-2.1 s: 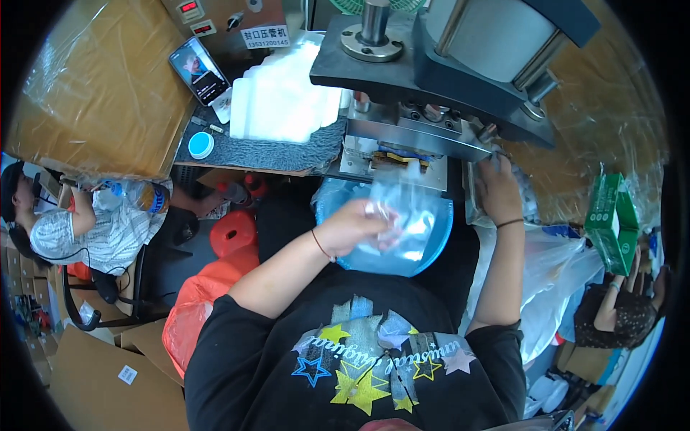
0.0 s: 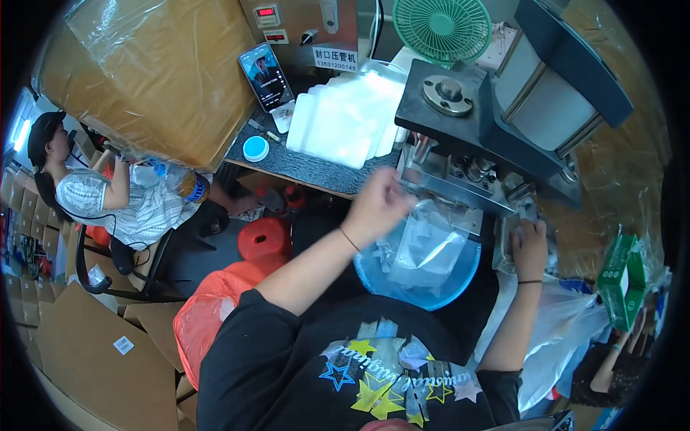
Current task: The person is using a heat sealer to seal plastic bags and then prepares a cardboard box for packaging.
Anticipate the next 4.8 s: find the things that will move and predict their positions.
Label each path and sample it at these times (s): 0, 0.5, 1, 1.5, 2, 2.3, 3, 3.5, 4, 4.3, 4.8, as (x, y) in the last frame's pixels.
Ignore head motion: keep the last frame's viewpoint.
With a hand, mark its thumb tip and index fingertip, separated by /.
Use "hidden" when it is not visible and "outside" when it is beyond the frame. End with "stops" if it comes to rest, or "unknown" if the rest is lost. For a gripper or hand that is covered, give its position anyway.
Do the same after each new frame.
clear plastic pouch: hidden (350, 187) (417, 245) (427, 268) (426, 248) (426, 245) hidden hidden hidden hidden hidden
clear plastic pouch: hidden hidden hidden hidden hidden hidden (429, 256) (445, 266) (427, 245) (427, 245) hidden
clear plastic pouch: hidden hidden hidden hidden hidden hidden hidden hidden hidden (350, 181) (428, 256)
small white plastic spout: hidden hidden hidden (462, 251) (444, 198) hidden hidden hidden hidden hidden hidden
small white plastic spout: hidden hidden hidden hidden (502, 245) (493, 248) (453, 224) (464, 234) hidden hidden hidden
left hand: (409, 202)/(398, 179) (345, 204)/(363, 189) (399, 245)/(400, 244) (422, 268)/(425, 276) (423, 238)/(428, 239) (419, 219)/(419, 215) (407, 247)/(402, 250) (432, 272)/(435, 274) (412, 212)/(404, 190) (352, 204)/(359, 177) (423, 254)/(425, 255)
right hand: (518, 235)/(522, 224) (522, 230)/(528, 221) (525, 223)/(531, 215) (470, 246)/(471, 247) (499, 251)/(506, 233) (489, 250)/(492, 238) (459, 229)/(461, 225) (509, 229)/(510, 221) (517, 236)/(523, 227) (526, 234)/(529, 228) (461, 233)/(464, 229)

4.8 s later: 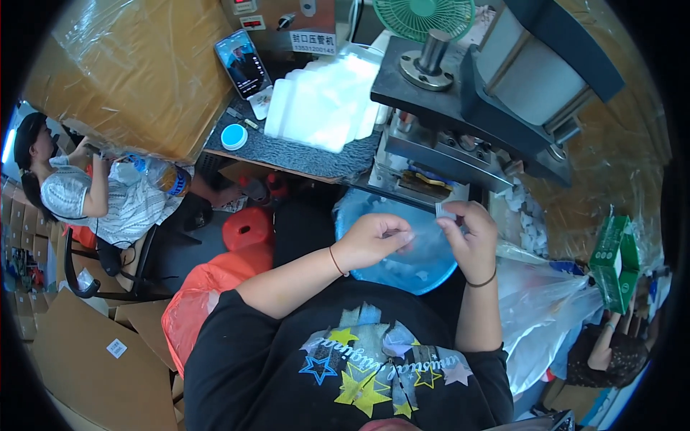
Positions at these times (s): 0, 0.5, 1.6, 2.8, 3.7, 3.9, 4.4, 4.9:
clear plastic pouch: (415, 241) (434, 274) (434, 267) (411, 194) hidden hidden hidden hidden
clear plastic pouch: hidden hidden hidden (371, 200) (414, 230) (413, 231) (410, 227) hidden
clear plastic pouch: hidden hidden hidden hidden hidden hidden (345, 174) (430, 262)
small white plastic spout: (445, 212) (449, 250) (459, 243) hidden hidden hidden hidden hidden
small white plastic spout: hidden hidden hidden hidden hidden hidden (477, 224) (458, 242)
left hand: (410, 239)/(412, 240) (423, 267)/(428, 270) (425, 263)/(429, 264) (364, 204)/(363, 203) (411, 218)/(417, 216) (406, 211)/(406, 206) (337, 187)/(343, 184) (417, 258)/(423, 264)
right hand: (448, 217)/(451, 213) (449, 249)/(455, 244) (464, 240)/(463, 232) (468, 225)/(467, 217) (500, 214)/(503, 203) (503, 211)/(510, 200) (482, 223)/(482, 218) (464, 234)/(464, 233)

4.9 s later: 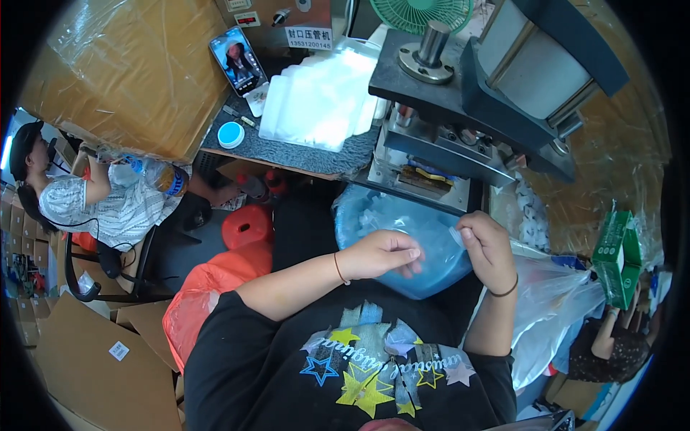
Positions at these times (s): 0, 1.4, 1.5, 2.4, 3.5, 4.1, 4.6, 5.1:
clear plastic pouch: (429, 256) (413, 221) (413, 221) hidden hidden hidden hidden hidden
clear plastic pouch: hidden (336, 166) (324, 169) (435, 263) (421, 186) hidden hidden hidden
clear plastic pouch: hidden hidden hidden hidden hidden (415, 229) (431, 257) (412, 223)
small white plastic spout: hidden hidden hidden hidden hidden (466, 215) (457, 233) hidden
left hand: (417, 253)/(422, 259) (333, 192)/(339, 162) (330, 182)/(333, 167) (424, 264)/(427, 274) (341, 170)/(318, 123) (399, 231)/(395, 227) (419, 265)/(424, 268) (406, 211)/(413, 207)
right hand: (463, 228)/(463, 226) (506, 203)/(510, 192) (517, 203)/(523, 193) (464, 243)/(464, 238) (512, 202)/(516, 190) (468, 217)/(470, 211) (474, 216)/(476, 204) (506, 206)/(509, 199)

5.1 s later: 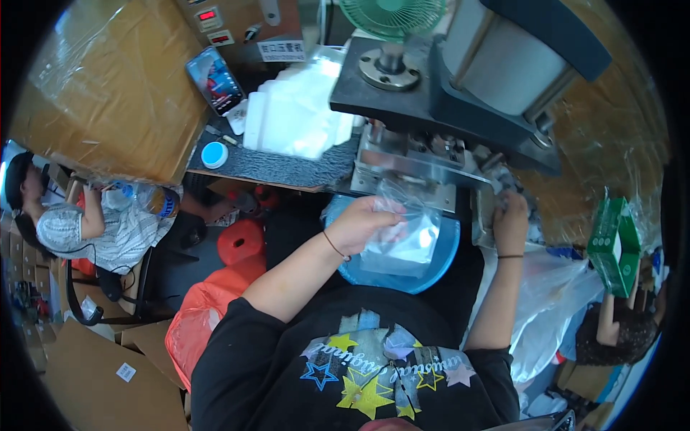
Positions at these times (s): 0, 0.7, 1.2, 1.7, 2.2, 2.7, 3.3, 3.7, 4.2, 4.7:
clear plastic pouch: (403, 230) (412, 190) hidden hidden hidden hidden hidden hidden hidden hidden
clear plastic pouch: hidden (350, 187) (421, 267) (408, 242) (405, 232) (405, 232) hidden hidden hidden hidden
clear plastic pouch: hidden hidden hidden hidden hidden (352, 191) (425, 264) (403, 229) (406, 230) hidden
clear plastic pouch: hidden hidden hidden hidden hidden hidden hidden hidden (321, 168) (400, 234)
left hand: (397, 218)/(405, 213) (330, 200)/(334, 198) (408, 257)/(412, 265) (396, 247)/(400, 242) (383, 207)/(381, 191) (333, 204)/(339, 201) (417, 276)/(422, 279) (399, 224)/(408, 217) (325, 193)/(321, 158) (387, 239)/(384, 235)
right hand: (500, 205)/(503, 197) (487, 216)/(487, 208) (459, 233)/(459, 234) (504, 201)/(507, 195) (505, 205)/(507, 198) (462, 225)/(466, 222) (462, 232)/(457, 222) (489, 208)/(493, 186) (499, 201)/(500, 192) (474, 222)/(478, 217)

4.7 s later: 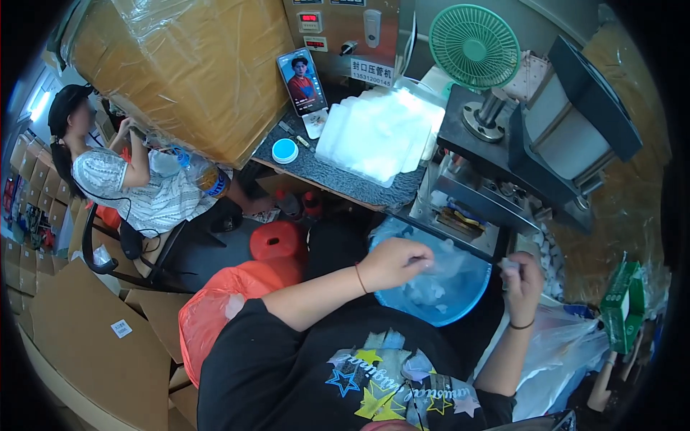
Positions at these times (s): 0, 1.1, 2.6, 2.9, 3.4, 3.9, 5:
clear plastic pouch: hidden hidden (455, 278) (461, 291) (463, 305) (443, 264) hidden
small white plastic spout: (508, 265) (468, 222) hidden hidden hidden hidden hidden
small white plastic spout: hidden hidden (480, 257) (501, 259) (485, 286) hidden hidden
left hand: (429, 266)/(426, 263) (442, 273)/(448, 268) (443, 286)/(442, 289) (449, 290)/(448, 295) (449, 303)/(452, 310) (442, 253)/(447, 253) (433, 264)/(434, 268)
right hand: (508, 265)/(512, 261) (532, 258)/(539, 252) (486, 258)/(488, 255) (507, 257)/(507, 255) (490, 279)/(493, 279) (528, 262)/(536, 250) (484, 245)/(488, 241)

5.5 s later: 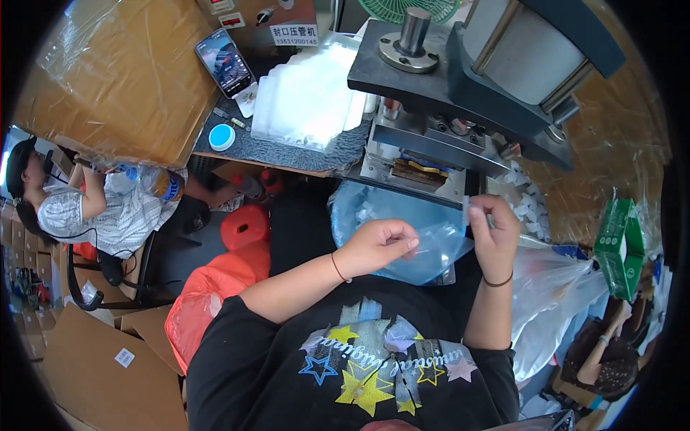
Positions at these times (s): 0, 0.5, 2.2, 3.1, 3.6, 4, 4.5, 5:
clear plastic pouch: hidden hidden (362, 280) (410, 238) (414, 256) (420, 249) (411, 219) (407, 219)
small white plastic spout: (468, 210) (451, 218) hidden hidden hidden hidden hidden hidden
small white plastic spout: hidden hidden hidden (447, 207) (435, 222) (438, 216) hidden hidden
left hand: (414, 241)/(417, 244) (415, 248)/(420, 250) (349, 291)/(357, 284) (383, 243)/(381, 245) (395, 261)/(392, 268) (409, 264)/(412, 263) (399, 214)/(407, 208) (320, 180)/(323, 176)
right hand: (462, 213)/(468, 205) (476, 212)/(475, 201) (367, 244)/(366, 240) (442, 209)/(442, 204) (424, 227)/(434, 221) (499, 203)/(505, 203) (494, 225)/(497, 222) (513, 206)/(512, 201)

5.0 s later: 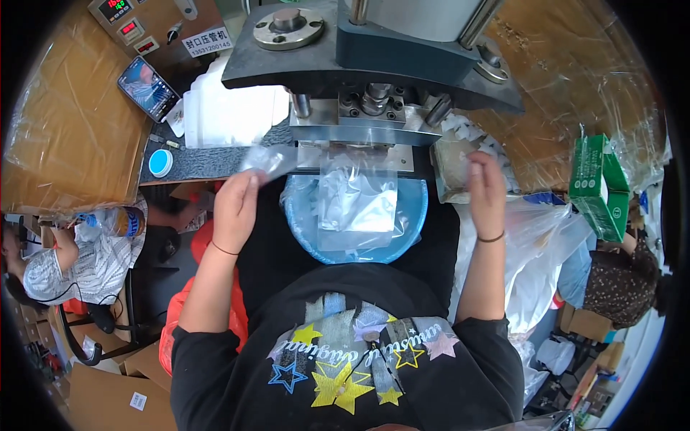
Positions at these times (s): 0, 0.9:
clear plastic pouch: (267, 164) (364, 204)
left hand: (259, 181)/(262, 177) (359, 206)/(365, 203)
right hand: (470, 164)/(468, 158) (455, 180)/(452, 171)

